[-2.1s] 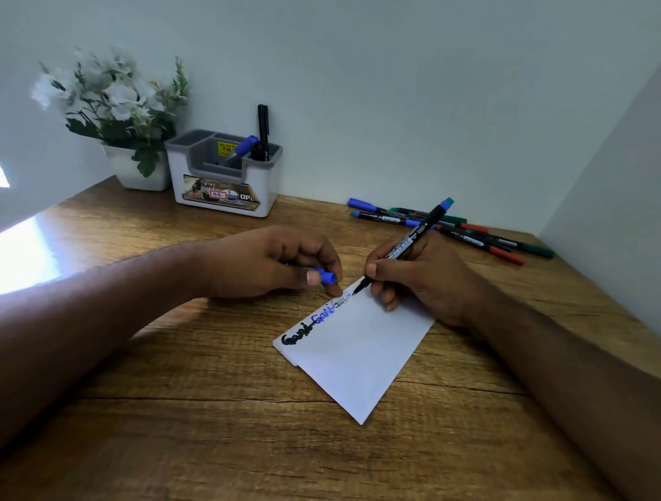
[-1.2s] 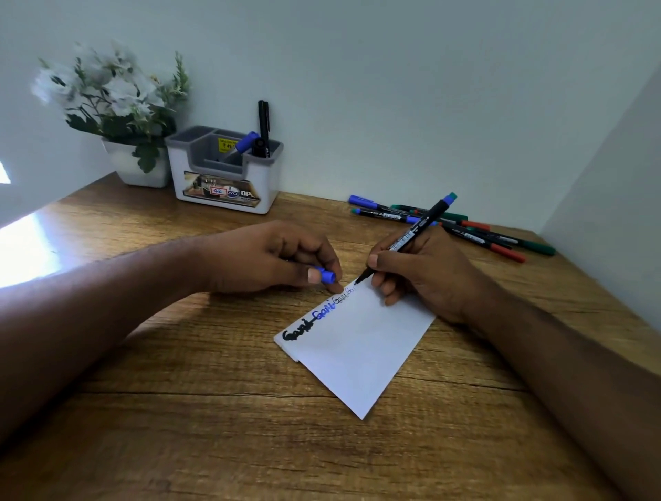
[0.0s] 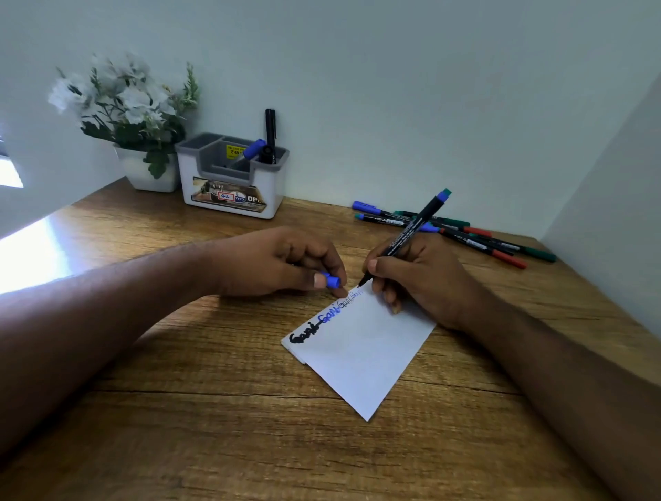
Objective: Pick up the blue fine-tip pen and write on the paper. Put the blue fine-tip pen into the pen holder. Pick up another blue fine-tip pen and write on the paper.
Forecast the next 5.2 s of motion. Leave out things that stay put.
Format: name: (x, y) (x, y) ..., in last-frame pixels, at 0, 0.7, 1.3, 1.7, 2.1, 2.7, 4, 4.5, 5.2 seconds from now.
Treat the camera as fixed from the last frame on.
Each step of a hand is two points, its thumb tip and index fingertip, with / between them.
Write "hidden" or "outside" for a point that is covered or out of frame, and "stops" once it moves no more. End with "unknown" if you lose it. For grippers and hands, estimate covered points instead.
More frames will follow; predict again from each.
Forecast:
black fine-tip pen with blue ends: (406, 237) (429, 221) (393, 246) (361, 227) (290, 194) (207, 99) (208, 133) stops
black fine-tip pen with blue ends: (395, 222) (395, 222) (395, 222) (395, 222) (395, 222) hidden (392, 222) (375, 234) (349, 168)
blue pen cap: (332, 281) (333, 273) (334, 259) (305, 234) (276, 208) (212, 80) (208, 130) stops
blue pen cap: (430, 227) (430, 227) (430, 227) (430, 227) (430, 227) hidden hidden (397, 247) (315, 206)
left hand: (330, 281)/(346, 282) (334, 276)/(347, 274) (335, 260)/(347, 246) (324, 248)/(314, 227) (274, 173)/(267, 184) (199, 188)/(184, 165) (328, 254)/(329, 240) (325, 253)/(328, 239) (327, 216)/(322, 215)
right hand: (371, 262)/(366, 275) (390, 231)/(373, 239) (347, 262)/(342, 248) (314, 242)/(312, 250) (305, 195)/(301, 181) (198, 113)/(208, 119) (421, 233)/(404, 215) (394, 240)/(390, 233) (317, 201)/(327, 192)

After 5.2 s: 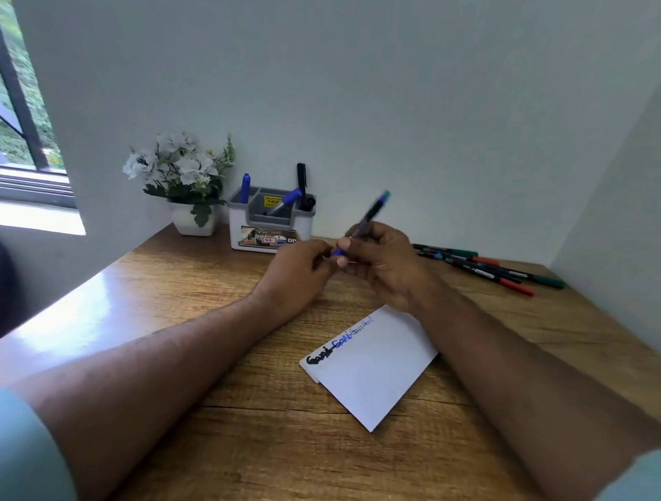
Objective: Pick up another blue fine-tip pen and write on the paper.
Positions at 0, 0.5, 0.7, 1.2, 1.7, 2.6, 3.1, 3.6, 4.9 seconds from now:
black fine-tip pen with blue ends: (364, 222) (451, 223) (445, 263) (422, 278) (421, 278) (424, 275) (424, 273) (425, 272) (382, 261)
blue pen cap: (338, 252) (333, 251) (347, 278) (347, 295) (347, 296) (346, 296) (346, 297) (346, 297) (338, 277)
left hand: (346, 255)/(341, 254) (329, 251)/(341, 253) (353, 279)/(357, 273) (369, 332)/(354, 303) (366, 330)/(345, 309) (365, 330)/(346, 311) (365, 330)/(345, 311) (365, 331)/(345, 311) (347, 245)/(368, 244)
right hand: (337, 243)/(345, 235) (418, 208)/(394, 231) (405, 278)/(411, 288) (387, 291)/(385, 300) (385, 291)/(385, 302) (387, 288)/(389, 299) (389, 287)/(390, 297) (390, 285)/(390, 297) (355, 266)/(354, 269)

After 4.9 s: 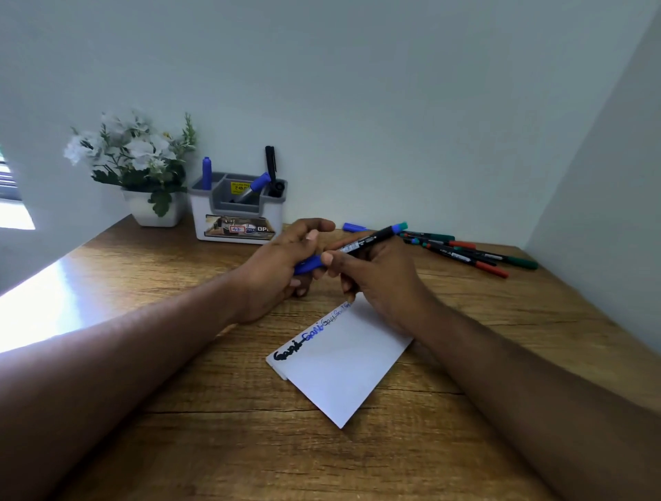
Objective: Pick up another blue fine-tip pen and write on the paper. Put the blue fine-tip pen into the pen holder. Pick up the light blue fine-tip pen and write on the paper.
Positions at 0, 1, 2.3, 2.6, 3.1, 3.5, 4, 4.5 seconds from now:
black fine-tip pen with blue ends: (353, 247) (252, 188) (253, 203) stops
black fine-tip pen with light blue ends: (367, 230) hidden (326, 232) (378, 236) (442, 249) (409, 245) (400, 254) (395, 256)
blue pen cap: (308, 265) hidden (255, 202) stops
blue pen cap: (354, 227) hidden (313, 232) (300, 236) (331, 289) (325, 293) stops
left hand: (317, 231)/(339, 230) (218, 221)/(225, 205) (310, 241)/(311, 203) (299, 235)/(307, 228) (359, 326)/(360, 294) (354, 325)/(352, 304) stops
right hand: (325, 254)/(325, 257) (283, 175)/(273, 164) (335, 236)/(331, 238) (365, 234)/(400, 256) (396, 235)/(395, 244) (380, 247)/(370, 265) (367, 267)/(366, 285) (363, 271)/(363, 287)

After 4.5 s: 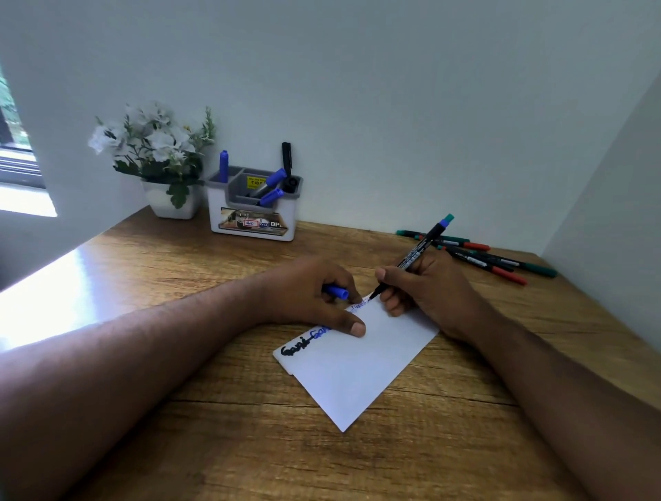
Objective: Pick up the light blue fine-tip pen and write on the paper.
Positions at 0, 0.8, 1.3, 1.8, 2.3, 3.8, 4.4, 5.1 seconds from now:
black fine-tip pen with light blue ends: (412, 256) (414, 255) (417, 253) (416, 255) (418, 254) (386, 256) (269, 193) (203, 178)
blue pen cap: (337, 291) (336, 291) (336, 291) (336, 291) (335, 292) hidden (237, 200) (172, 168)
left hand: (365, 325)/(363, 301) (365, 325)/(364, 302) (364, 325)/(363, 301) (364, 323)/(363, 300) (365, 325)/(365, 301) (347, 263)/(337, 245) (221, 177)/(229, 190) (169, 150)/(139, 151)
right hand: (377, 271)/(376, 287) (378, 269)/(380, 285) (383, 267)/(384, 284) (381, 268)/(381, 283) (384, 266)/(383, 282) (344, 267)/(339, 260) (329, 273)/(329, 269) (245, 262)/(253, 266)

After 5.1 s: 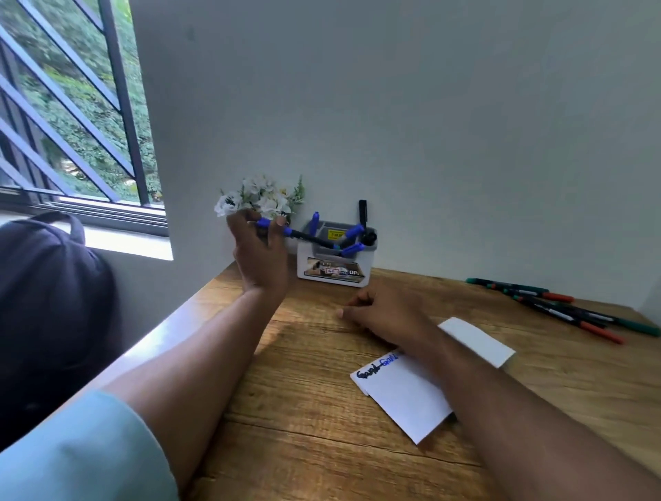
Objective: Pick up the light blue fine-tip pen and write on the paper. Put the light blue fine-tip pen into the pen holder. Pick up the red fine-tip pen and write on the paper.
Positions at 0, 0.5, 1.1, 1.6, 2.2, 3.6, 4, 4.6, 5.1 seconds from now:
black fine-tip pen with light blue ends: (297, 234) (333, 237) stops
black fine-tip pen with red ends: (574, 321) (574, 321) (574, 321) (544, 307) (537, 315) (508, 288) (491, 290) stops
blue pen cap: (271, 225) (327, 233) stops
red pen cap: (601, 333) (601, 333) (601, 333) hidden hidden (429, 299) stops
left hand: (278, 215)/(257, 217) (317, 241)/(314, 204) (338, 239)/(331, 207) (471, 300)/(472, 297) (436, 294)/(446, 289) (430, 297)/(439, 306) (436, 298)/(433, 305) stops
right hand: (335, 309)/(339, 312) (335, 311)/(341, 316) (349, 300)/(351, 306) (554, 321)/(541, 307) (548, 312)/(549, 313) (466, 300)/(471, 302) (455, 305)/(452, 315) stops

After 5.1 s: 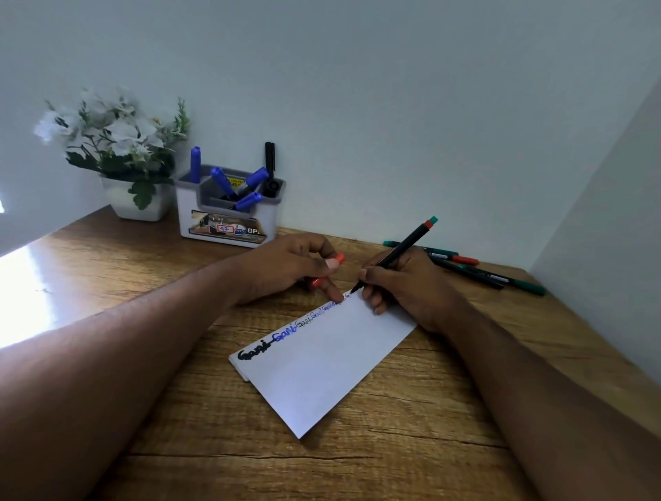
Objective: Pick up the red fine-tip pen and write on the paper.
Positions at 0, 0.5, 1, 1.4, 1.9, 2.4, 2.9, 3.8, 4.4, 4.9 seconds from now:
black fine-tip pen with red ends: (396, 253) (396, 252) (397, 250) (390, 256) (398, 253) (417, 239) (394, 246) (379, 216) (250, 122) (189, 171)
red pen cap: (335, 262) (335, 263) (334, 264) (335, 264) (335, 264) (340, 268) (338, 268) (342, 252) (284, 128) (189, 170)
left hand: (340, 263)/(339, 270) (340, 264)/(338, 271) (339, 264)/(337, 272) (339, 265)/(336, 271) (340, 265)/(338, 270) (337, 276)/(350, 265) (336, 274)/(344, 268) (343, 266)/(331, 244) (229, 226)/(231, 224) (234, 227)/(240, 225)
right hand: (362, 272)/(360, 282) (362, 270)/(361, 279) (365, 270)/(362, 279) (359, 275)/(356, 286) (366, 269)/(362, 278) (386, 239)/(379, 242) (367, 246)/(370, 255) (348, 226)/(344, 232) (272, 134)/(280, 126) (236, 164)/(221, 100)

